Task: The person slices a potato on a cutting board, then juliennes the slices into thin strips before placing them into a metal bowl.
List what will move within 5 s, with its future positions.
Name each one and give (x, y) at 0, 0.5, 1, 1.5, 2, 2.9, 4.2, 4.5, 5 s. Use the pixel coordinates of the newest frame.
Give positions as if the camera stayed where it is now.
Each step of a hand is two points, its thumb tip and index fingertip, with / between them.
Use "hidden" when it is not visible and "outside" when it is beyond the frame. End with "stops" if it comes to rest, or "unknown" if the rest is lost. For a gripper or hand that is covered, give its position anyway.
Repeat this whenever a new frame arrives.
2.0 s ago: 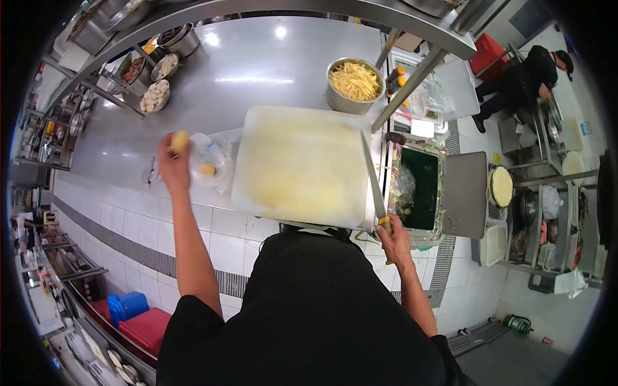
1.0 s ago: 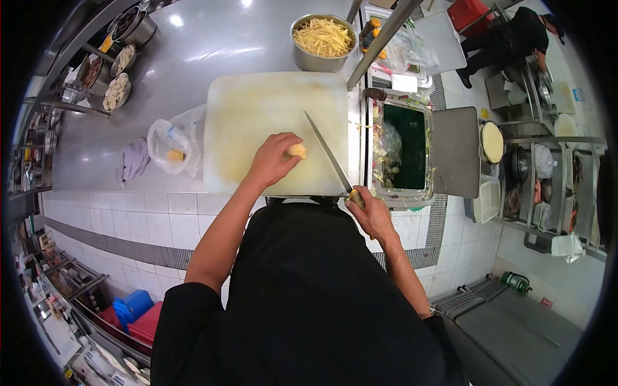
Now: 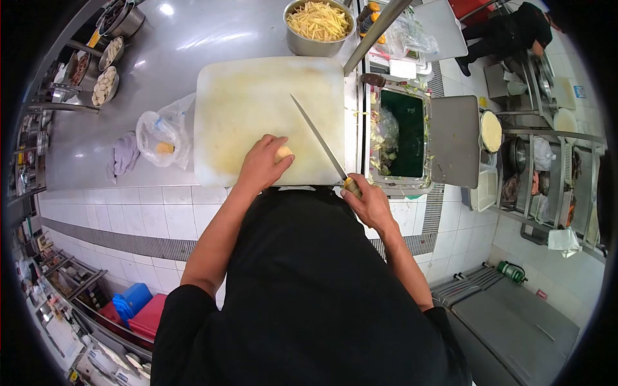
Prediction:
yellow-handled chef's knife: (326, 149) (324, 148) (321, 147) (324, 160) (333, 179) (302, 149) (299, 148) (290, 140) (294, 145)
peeled potato: (283, 152) (284, 152) (289, 153) (295, 152) (295, 152) (296, 152) stops
right hand: (344, 192)/(350, 177) (344, 194)/(349, 180) (342, 193)/(348, 178) (347, 201)/(354, 188) (360, 221)/(369, 209) (330, 190)/(340, 181) (322, 184)/(332, 177) (315, 178)/(323, 168) (320, 182)/(329, 174)

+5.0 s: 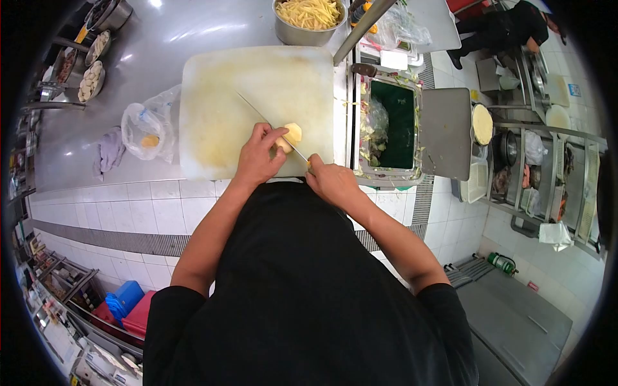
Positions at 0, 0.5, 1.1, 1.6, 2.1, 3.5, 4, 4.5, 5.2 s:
yellow-handled chef's knife: (282, 136) (305, 158) (285, 139) (303, 158) (278, 135) (274, 132) (283, 139) (269, 130) (285, 146)
right hand: (308, 174)/(317, 166) (334, 200)/(344, 191) (307, 175)/(317, 167) (334, 200)/(344, 191) (302, 171)/(312, 163) (297, 166)/(306, 158) (312, 178)/(322, 169) (293, 165)/(302, 157) (314, 186)/(325, 177)

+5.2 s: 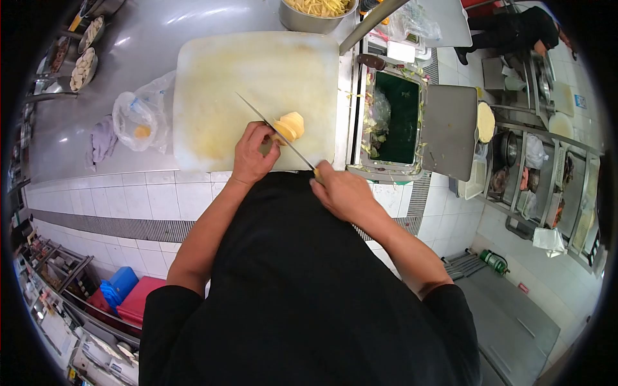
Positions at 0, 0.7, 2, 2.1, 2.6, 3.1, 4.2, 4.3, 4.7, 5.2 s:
yellow-handled chef's knife: (285, 140) (291, 144) (280, 129) (284, 138) (283, 138) (266, 122) (280, 136) (278, 134) (266, 122) (281, 133)
right hand: (313, 183)/(325, 174) (319, 186)/(332, 178) (308, 171)/(318, 163) (316, 179)/(327, 173) (313, 179)/(325, 172) (292, 160)/(300, 151) (308, 178)/(318, 169) (305, 176)/(316, 167) (291, 160)/(298, 148) (313, 177)/(322, 167)

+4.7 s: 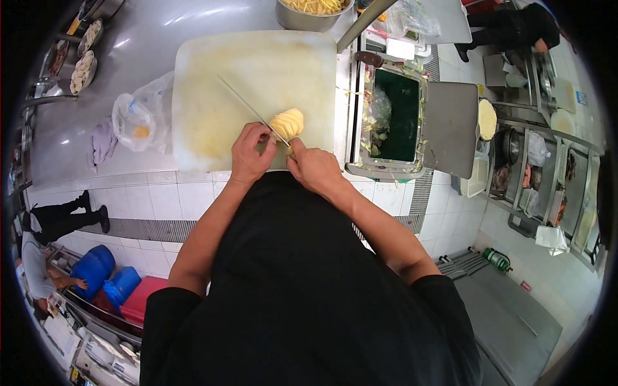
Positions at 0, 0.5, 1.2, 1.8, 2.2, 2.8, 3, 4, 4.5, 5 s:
yellow-handled chef's knife: (264, 121) (278, 132) (270, 126) (271, 117) (287, 125) (288, 133) (282, 129) (264, 122) (329, 110) (333, 122)
left hand: (273, 139)/(268, 130) (272, 139)/(269, 132) (273, 137)/(268, 132) (274, 134)/(269, 131) (271, 138)/(269, 130) (271, 137)/(269, 130) (271, 137)/(269, 131) (270, 138)/(268, 131) (277, 136)/(273, 122) (302, 136)/(295, 109)
right hand: (289, 159)/(296, 147) (310, 175)/(320, 165) (297, 167)/(307, 160) (295, 158)/(301, 144) (314, 167)/(324, 163) (315, 171)/(324, 166) (311, 168)/(320, 164) (289, 157)/(299, 151) (338, 156)/(342, 156) (342, 167)/(348, 166)

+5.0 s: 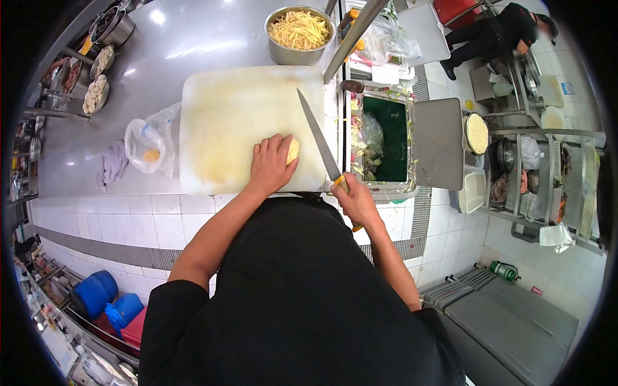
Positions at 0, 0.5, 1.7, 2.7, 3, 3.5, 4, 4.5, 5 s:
yellow-handled chef's knife: (323, 147) (315, 146) (298, 144) (303, 135) (307, 135) (300, 135) (294, 135) (296, 131) (283, 136)
peeled potato: (290, 150) (291, 158) (289, 162) (294, 160) (292, 160) (293, 160) (292, 158) (290, 159) (285, 163)
left hand: (296, 160)/(289, 136) (297, 166)/(294, 143) (296, 168)/(286, 145) (300, 166)/(294, 149) (300, 165)/(293, 148) (301, 163)/(294, 147) (301, 163)/(294, 146) (293, 168)/(289, 143) (281, 165)/(286, 152)
right hand: (333, 186)/(340, 186) (329, 184)/(337, 178) (313, 185)/(320, 174) (316, 178)/(327, 172) (313, 178)/(326, 170) (319, 173)/(328, 162) (317, 171)/(326, 160) (313, 170)/(324, 161) (311, 173)/(315, 155)

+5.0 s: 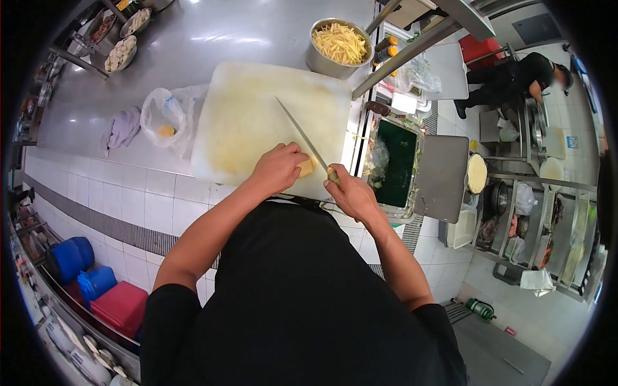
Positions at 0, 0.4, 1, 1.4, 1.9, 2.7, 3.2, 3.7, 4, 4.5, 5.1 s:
yellow-handled chef's knife: (308, 141) (309, 148) (308, 147) (307, 147) (299, 141) (307, 154) (296, 142) (290, 131) stops
left hand: (299, 168)/(307, 157) (298, 167)/(306, 159) (297, 168)/(305, 160) (298, 168)/(305, 159) (299, 168)/(304, 160) (291, 165)/(301, 162) (293, 170)/(303, 160) (297, 173)/(303, 166) (284, 177)/(286, 167) (281, 176)/(287, 166) (290, 178)/(288, 164)
right hand: (328, 182)/(334, 165) (327, 190)/(335, 180) (325, 185)/(336, 177) (323, 185)/(334, 178) (316, 181)/(326, 175) (326, 195)/(337, 188) (313, 184)/(324, 178) (309, 174)/(318, 162) (309, 175)/(318, 162) stops

